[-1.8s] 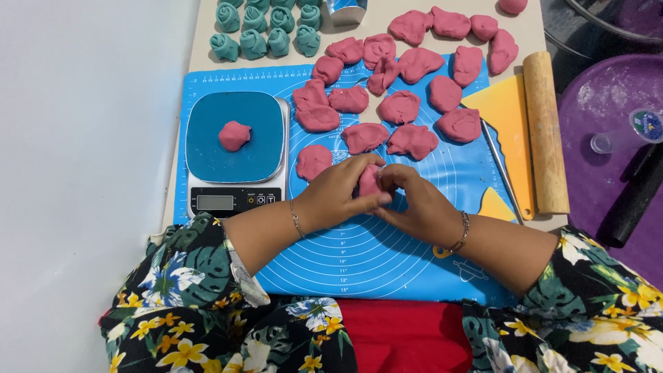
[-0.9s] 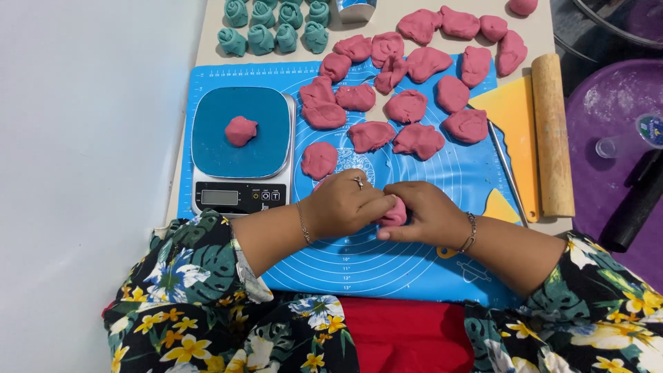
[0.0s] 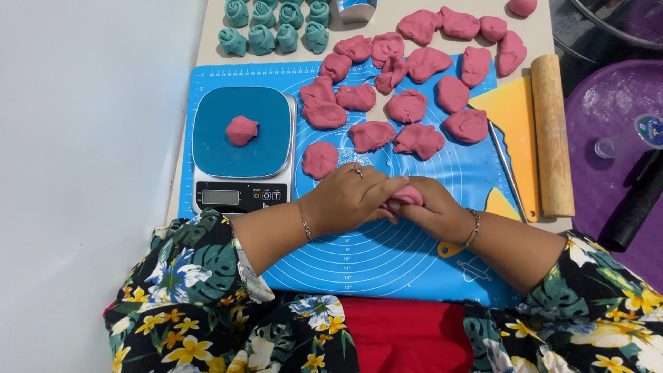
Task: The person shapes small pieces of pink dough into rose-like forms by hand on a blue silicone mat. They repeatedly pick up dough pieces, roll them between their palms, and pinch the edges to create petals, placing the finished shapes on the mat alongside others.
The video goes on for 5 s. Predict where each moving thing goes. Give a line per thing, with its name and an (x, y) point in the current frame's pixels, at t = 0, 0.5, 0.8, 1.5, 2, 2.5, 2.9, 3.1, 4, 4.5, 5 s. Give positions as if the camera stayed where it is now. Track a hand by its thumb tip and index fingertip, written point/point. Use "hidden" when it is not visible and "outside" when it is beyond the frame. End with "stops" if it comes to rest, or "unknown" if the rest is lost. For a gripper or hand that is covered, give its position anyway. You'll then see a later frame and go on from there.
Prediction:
small lump of pink dough: (405, 197) (386, 196) (390, 191) (379, 188) (377, 183) (371, 166) (369, 165) (377, 174) hidden hidden (376, 175)
left hand: (397, 219)/(408, 177) (380, 188)/(387, 179) (381, 182)/(398, 173) (395, 203)/(398, 170) (376, 180)/(392, 173) (390, 187)/(389, 140) (385, 175)/(387, 138) (390, 181)/(387, 160) (372, 169)/(398, 165) (385, 188)/(359, 204) (374, 184)/(391, 165)
right hand: (393, 201)/(386, 207) (397, 202)/(372, 203) (404, 193)/(375, 194) (411, 184)/(382, 206) (407, 179)/(385, 204) (402, 178)/(386, 204) (410, 170)/(386, 195) (407, 173)/(387, 197) (417, 158)/(395, 189) (410, 163)/(390, 192) (405, 168)/(389, 194)

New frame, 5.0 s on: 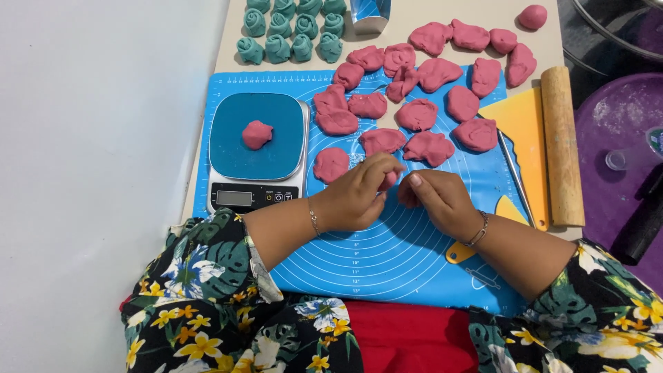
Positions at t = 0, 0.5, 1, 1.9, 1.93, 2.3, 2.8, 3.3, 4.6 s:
small lump of pink dough: (387, 180) (394, 176) (398, 177) (395, 198) (399, 196) (405, 200) (411, 213) (411, 208) (402, 194)
left hand: (386, 189)/(402, 170) (387, 181)/(406, 159) (392, 188)/(410, 164) (397, 202)/(392, 192) (400, 202)/(397, 189) (408, 211)/(419, 180) (407, 212)/(431, 194) (404, 205)/(425, 184) (387, 187)/(403, 189)
right hand: (416, 174)/(399, 199) (417, 169)/(401, 198) (413, 168)/(407, 199) (417, 167)/(398, 191) (419, 167)/(397, 188) (421, 189)/(393, 203) (398, 235)/(390, 209) (390, 215)/(394, 212) (394, 229)/(392, 179)

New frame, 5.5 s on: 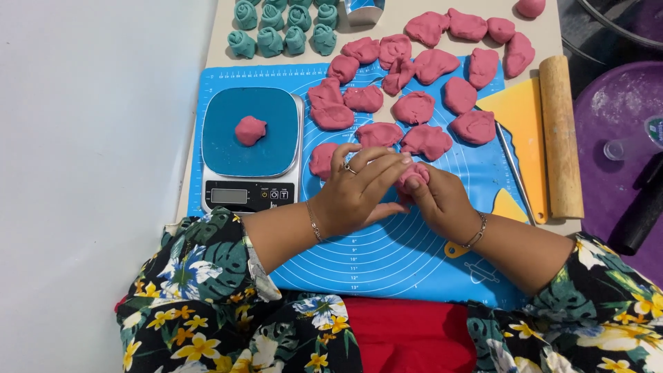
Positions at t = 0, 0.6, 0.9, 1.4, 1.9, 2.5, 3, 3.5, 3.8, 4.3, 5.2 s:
small lump of pink dough: (413, 177) (403, 182) (398, 186) (404, 192) (407, 198) (403, 194) (398, 195) (387, 182) (381, 186) (370, 191) (393, 185)
left hand: (410, 206)/(408, 164) (397, 179)/(409, 157) (393, 179)/(406, 168) (399, 190)/(410, 188) (399, 195)/(415, 181) (411, 227)/(413, 166) (399, 197)/(402, 178) (381, 171)/(398, 153) (404, 226)/(397, 159) (398, 191)/(403, 187) (404, 211)/(416, 171)
right hand: (414, 177)/(409, 190) (406, 194)/(380, 182) (431, 174)/(399, 199) (394, 201)/(394, 208) (379, 214)/(395, 193) (411, 182)/(405, 201) (429, 175)/(399, 208) (454, 149)/(405, 177) (446, 148)/(404, 174) (434, 150)/(400, 173) (429, 152)/(403, 174)

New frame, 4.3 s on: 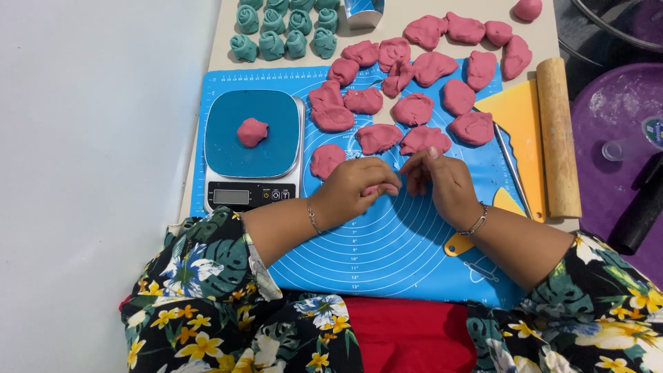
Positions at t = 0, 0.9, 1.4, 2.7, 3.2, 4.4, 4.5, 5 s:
small lump of pink dough: (371, 190) (393, 183) (385, 192) (385, 206) (384, 204) (400, 207) (397, 213) (380, 204)
left hand: (398, 189)/(403, 186) (404, 209)/(415, 169) (402, 198)/(412, 190) (403, 214)/(395, 201) (397, 200)/(418, 192) (406, 224)/(426, 178) (407, 239)/(425, 181) (409, 210)/(398, 216)
right hand: (433, 148)/(400, 172) (429, 151)/(403, 173) (429, 149)/(404, 173) (422, 151)/(401, 174) (424, 149)/(401, 172) (419, 150)/(399, 170) stops

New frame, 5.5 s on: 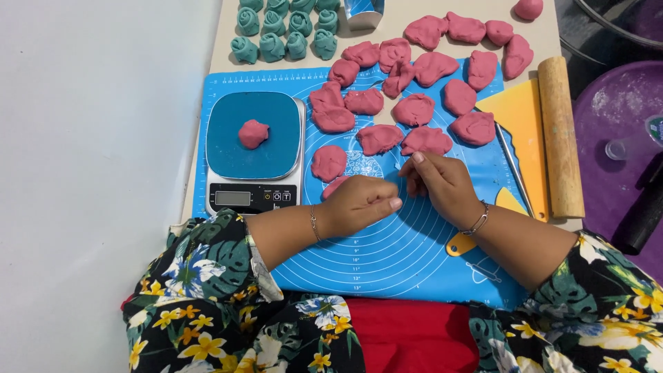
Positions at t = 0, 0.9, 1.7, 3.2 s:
small lump of pink dough: (391, 200) (409, 192) hidden (416, 176)
left hand: (399, 199)/(385, 213) (412, 211)/(414, 171) (392, 176)/(372, 137) (385, 180)/(374, 137)
right hand: (419, 152)/(400, 176) (406, 185)/(389, 186) (402, 172)/(425, 209) (393, 187)/(399, 167)

